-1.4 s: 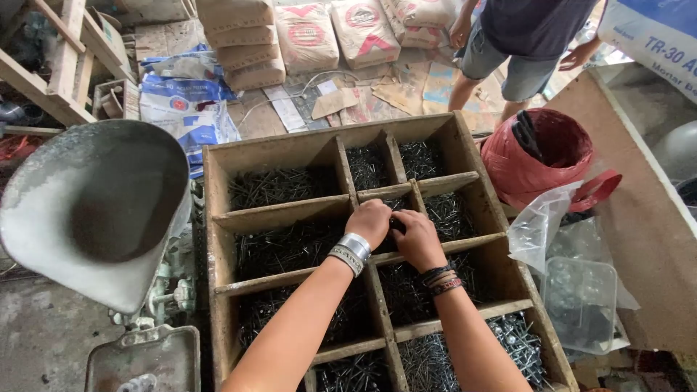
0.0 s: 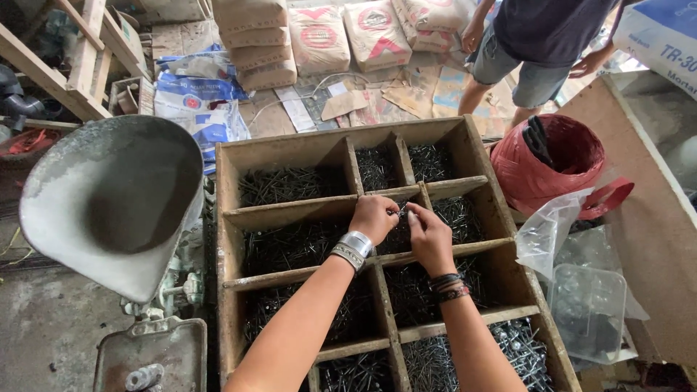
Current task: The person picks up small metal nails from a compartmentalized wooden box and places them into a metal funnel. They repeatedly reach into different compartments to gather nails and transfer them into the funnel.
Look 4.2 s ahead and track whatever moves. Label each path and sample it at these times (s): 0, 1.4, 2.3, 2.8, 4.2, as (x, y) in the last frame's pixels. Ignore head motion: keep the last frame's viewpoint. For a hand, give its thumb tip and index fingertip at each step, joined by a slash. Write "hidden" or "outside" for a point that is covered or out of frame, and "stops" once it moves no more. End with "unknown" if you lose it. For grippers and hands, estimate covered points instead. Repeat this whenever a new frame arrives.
bunch of small dark nails: (401, 212) (416, 210) (161, 151) (144, 170) (114, 173)
left hand: (398, 214)/(400, 210) (410, 214)/(415, 214) (153, 156)/(151, 145) (132, 169)/(134, 160) (96, 173)/(100, 157)
right hand: (411, 216)/(407, 205) (427, 200)/(407, 203) (165, 124)/(136, 136) (137, 143)/(123, 159) (111, 159)/(117, 151)

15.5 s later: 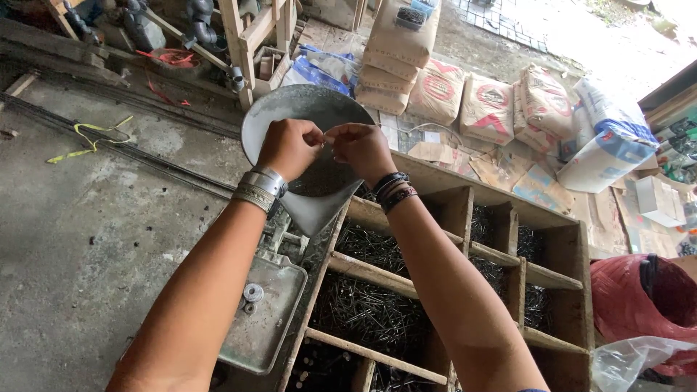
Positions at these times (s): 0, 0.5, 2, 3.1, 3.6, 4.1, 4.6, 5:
left hand: (320, 145)/(325, 143) (316, 144)/(327, 143) (311, 142)/(317, 141) (471, 291)/(474, 286) (473, 284)/(474, 283) (475, 282)/(473, 283) (473, 278)/(474, 282) (475, 276)/(477, 282)
right hand: (333, 142)/(329, 135) (334, 144)/(329, 132) (328, 145)/(324, 131) (481, 296)/(485, 278) (483, 293)/(481, 289) (486, 293)/(483, 289) (490, 293)/(482, 287) (489, 286)/(485, 283)

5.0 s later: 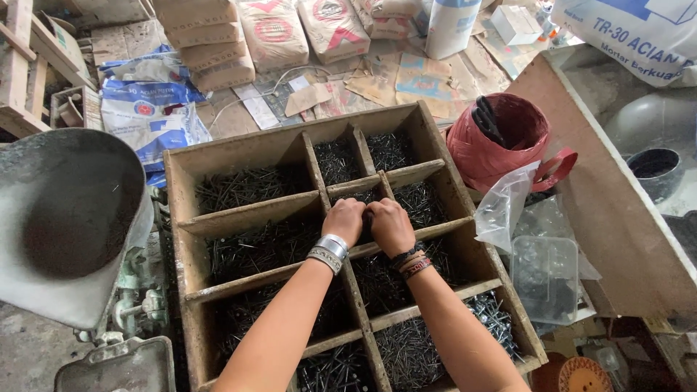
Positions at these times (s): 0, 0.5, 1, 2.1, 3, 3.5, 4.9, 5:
bunch of small dark nails: (367, 215) (369, 204) (372, 204) (358, 209) (32, 218) (20, 217) (38, 199) (38, 198)
left hand: (356, 213)/(362, 217) (365, 207)/(363, 210) (370, 208)/(369, 207) (352, 203)/(354, 199) (24, 212)/(28, 203) (4, 230)/(9, 222) (20, 215)/(37, 203) (18, 213)/(34, 201)
right hand: (371, 214)/(368, 214) (372, 205)/(370, 201) (376, 201)/(367, 201) (354, 194)/(348, 196) (34, 203)/(29, 200) (39, 194)/(42, 199) (63, 178)/(70, 189) (61, 179)/(67, 190)

